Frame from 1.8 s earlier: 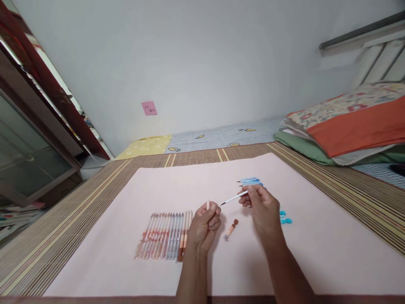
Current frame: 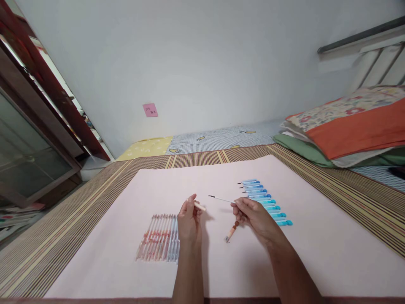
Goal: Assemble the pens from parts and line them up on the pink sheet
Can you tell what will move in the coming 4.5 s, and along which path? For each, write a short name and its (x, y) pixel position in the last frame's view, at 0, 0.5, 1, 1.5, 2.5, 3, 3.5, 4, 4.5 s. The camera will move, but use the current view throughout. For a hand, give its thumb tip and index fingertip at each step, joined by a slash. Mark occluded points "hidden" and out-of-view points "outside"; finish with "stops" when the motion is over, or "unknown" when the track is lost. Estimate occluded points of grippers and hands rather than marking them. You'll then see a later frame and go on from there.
white pen refill: (223, 200) (220, 203) (219, 203) (218, 205) (241, 204) (237, 204) (236, 205) (229, 200) (219, 194)
pale pink pen front barrel: (199, 206) (197, 202) (198, 202) (201, 204) (236, 225) (238, 227) (237, 226) (228, 218) (217, 211)
left hand: (192, 196)/(194, 196) (188, 198)/(191, 200) (189, 200)/(193, 199) (195, 196)/(195, 199) (240, 216)/(245, 220) (241, 219)/(245, 222) (240, 220)/(246, 221) (232, 213)/(238, 212) (220, 207)/(222, 201)
right hand: (235, 199)/(234, 208) (231, 201)/(233, 212) (230, 202)/(232, 211) (231, 204)/(232, 210) (240, 192)/(239, 194) (236, 193)/(235, 200) (234, 193)/(234, 201) (239, 192)/(234, 185) (238, 229)/(233, 231)

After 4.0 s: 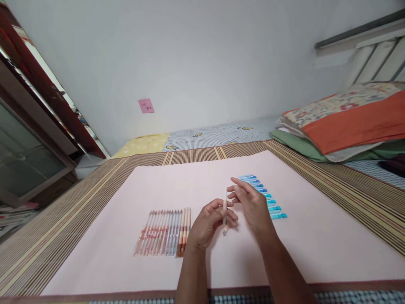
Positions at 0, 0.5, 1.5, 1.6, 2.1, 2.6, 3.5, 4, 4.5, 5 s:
white pen refill: (225, 195) (216, 189) (197, 188) (191, 186) (182, 192) (170, 192) (193, 195) (201, 200) (194, 196) (191, 192)
pale pink pen front barrel: (225, 212) (213, 206) (194, 204) (192, 203) (186, 202) (175, 200) (194, 206) (198, 208) (195, 206) (190, 202)
peach pen barrel with brown bear top: (227, 227) (226, 225) (240, 189) (240, 189) (208, 193) (180, 195) (202, 203) (207, 208) (204, 204) (214, 201)
left hand: (228, 207)/(234, 206) (216, 202)/(219, 196) (197, 200)/(201, 195) (192, 199)/(194, 194) (196, 201)/(195, 195) (183, 192)/(186, 192) (204, 202)/(208, 205) (210, 208)/(212, 211) (205, 203)/(209, 210) (200, 200)/(203, 199)
right hand: (235, 187)/(231, 180) (234, 223)/(229, 225) (243, 186)/(244, 187) (244, 187)/(245, 188) (215, 196)/(215, 195) (218, 200)/(216, 204) (211, 193)/(213, 193) (210, 200)/(212, 202) (207, 199)/(205, 199) (214, 192)/(211, 195)

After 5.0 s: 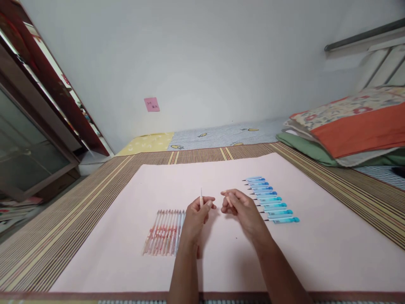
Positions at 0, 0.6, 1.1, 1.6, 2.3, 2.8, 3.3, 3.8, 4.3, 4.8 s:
white pen refill: (201, 193) (193, 194) (220, 197) (222, 202) hidden hidden (210, 192) (201, 192) (204, 192) (200, 193)
pale pink pen front barrel: (201, 203) (196, 203) (215, 207) (218, 209) (218, 212) (221, 208) (208, 201) (201, 200) (204, 201) (200, 201)
peach pen barrel with brown bear top: (229, 202) (217, 199) (236, 189) (234, 190) (229, 197) (239, 189) (237, 205) (234, 207) (248, 193) (255, 188)
left hand: (212, 200)/(214, 200) (212, 199)/(209, 200) (217, 201)/(226, 207) (221, 205)/(226, 212) (224, 207)/(229, 216) (227, 208)/(226, 215) (211, 199)/(214, 201) (204, 196)/(207, 201) stops
right hand: (227, 193)/(223, 196) (218, 199)/(216, 197) (236, 188)/(234, 189) (232, 188)/(229, 188) (228, 196)/(225, 196) (226, 197)/(222, 197) (240, 192)/(238, 190) (238, 206)/(233, 210) (246, 190)/(249, 187) (258, 183)/(258, 180)

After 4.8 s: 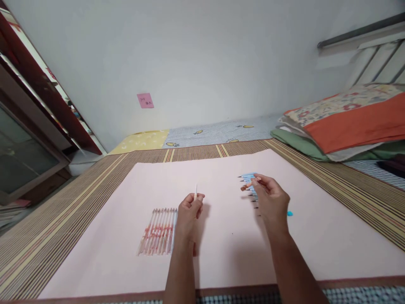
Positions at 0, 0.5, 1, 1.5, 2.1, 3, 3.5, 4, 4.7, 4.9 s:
white pen refill: (196, 190) (205, 192) (190, 189) (208, 190) (213, 195) hidden hidden hidden hidden hidden
pale pink pen front barrel: (196, 198) (200, 202) (190, 198) (205, 198) (209, 201) (207, 202) (209, 202) (210, 201) (215, 206) (215, 207)
peach pen barrel with brown bear top: (251, 184) (215, 201) (213, 193) (226, 188) (225, 187) (219, 193) (218, 191) stops
left hand: (203, 195)/(204, 198) (214, 199)/(209, 197) (201, 194)/(199, 195) (205, 194)/(212, 200) (212, 199)/(214, 205) (210, 199)/(212, 205) (210, 198)/(212, 208) (213, 198)/(213, 194) (220, 203)/(216, 189) (221, 203)/(216, 189)
right hand: (253, 179)/(253, 175) (211, 204)/(206, 190) (211, 197)/(208, 195) (224, 186)/(221, 187) (218, 188)/(216, 187) (213, 196)/(212, 199) (212, 198)/(211, 197) (213, 197)/(211, 196) (214, 197)/(219, 203) (215, 196)/(215, 198)

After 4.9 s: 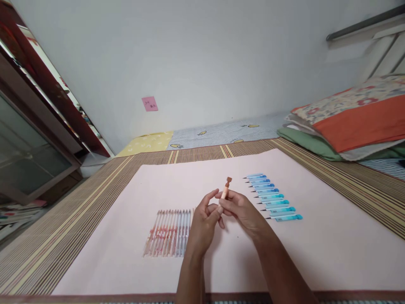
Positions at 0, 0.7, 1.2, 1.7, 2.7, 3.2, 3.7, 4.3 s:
pale pink pen front barrel: (220, 210) (220, 211) (221, 204) (216, 204) (194, 198) (198, 198) (198, 201) (193, 196)
peach pen barrel with brown bear top: (225, 192) (225, 192) (233, 185) (234, 186) (219, 199) (225, 210) (215, 205) (215, 198)
left hand: (225, 206)/(220, 191) (225, 206)/(218, 189) (223, 201)/(223, 202) (222, 202)/(223, 207) (199, 196)/(201, 201) (203, 195)/(203, 201) (194, 195)/(197, 200) (194, 196)/(195, 191)
right hand: (219, 198)/(219, 201) (220, 200)/(217, 204) (223, 190)/(226, 199) (225, 187)/(225, 195) (238, 186)/(214, 190) (233, 185)/(215, 198) (229, 187)/(211, 199) (220, 197)/(217, 200)

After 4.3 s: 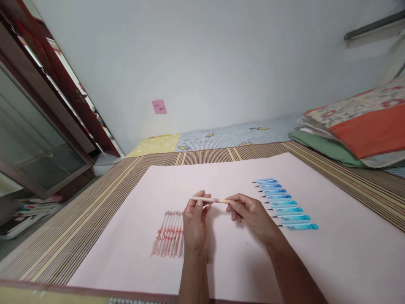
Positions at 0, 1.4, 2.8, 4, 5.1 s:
pale pink pen front barrel: (201, 198) (209, 202) (210, 204) (232, 223) (232, 224)
peach pen barrel with brown bear top: (223, 201) (224, 212) (233, 196) (239, 194) (239, 195)
left hand: (202, 198)/(203, 193) (212, 201)/(214, 197) (216, 201)/(211, 201) (233, 207)/(242, 219) (232, 207)/(243, 221)
right hand: (228, 200)/(225, 203) (224, 207)/(233, 226) (239, 194)/(238, 190) (235, 196)/(235, 205) (234, 199)/(236, 206)

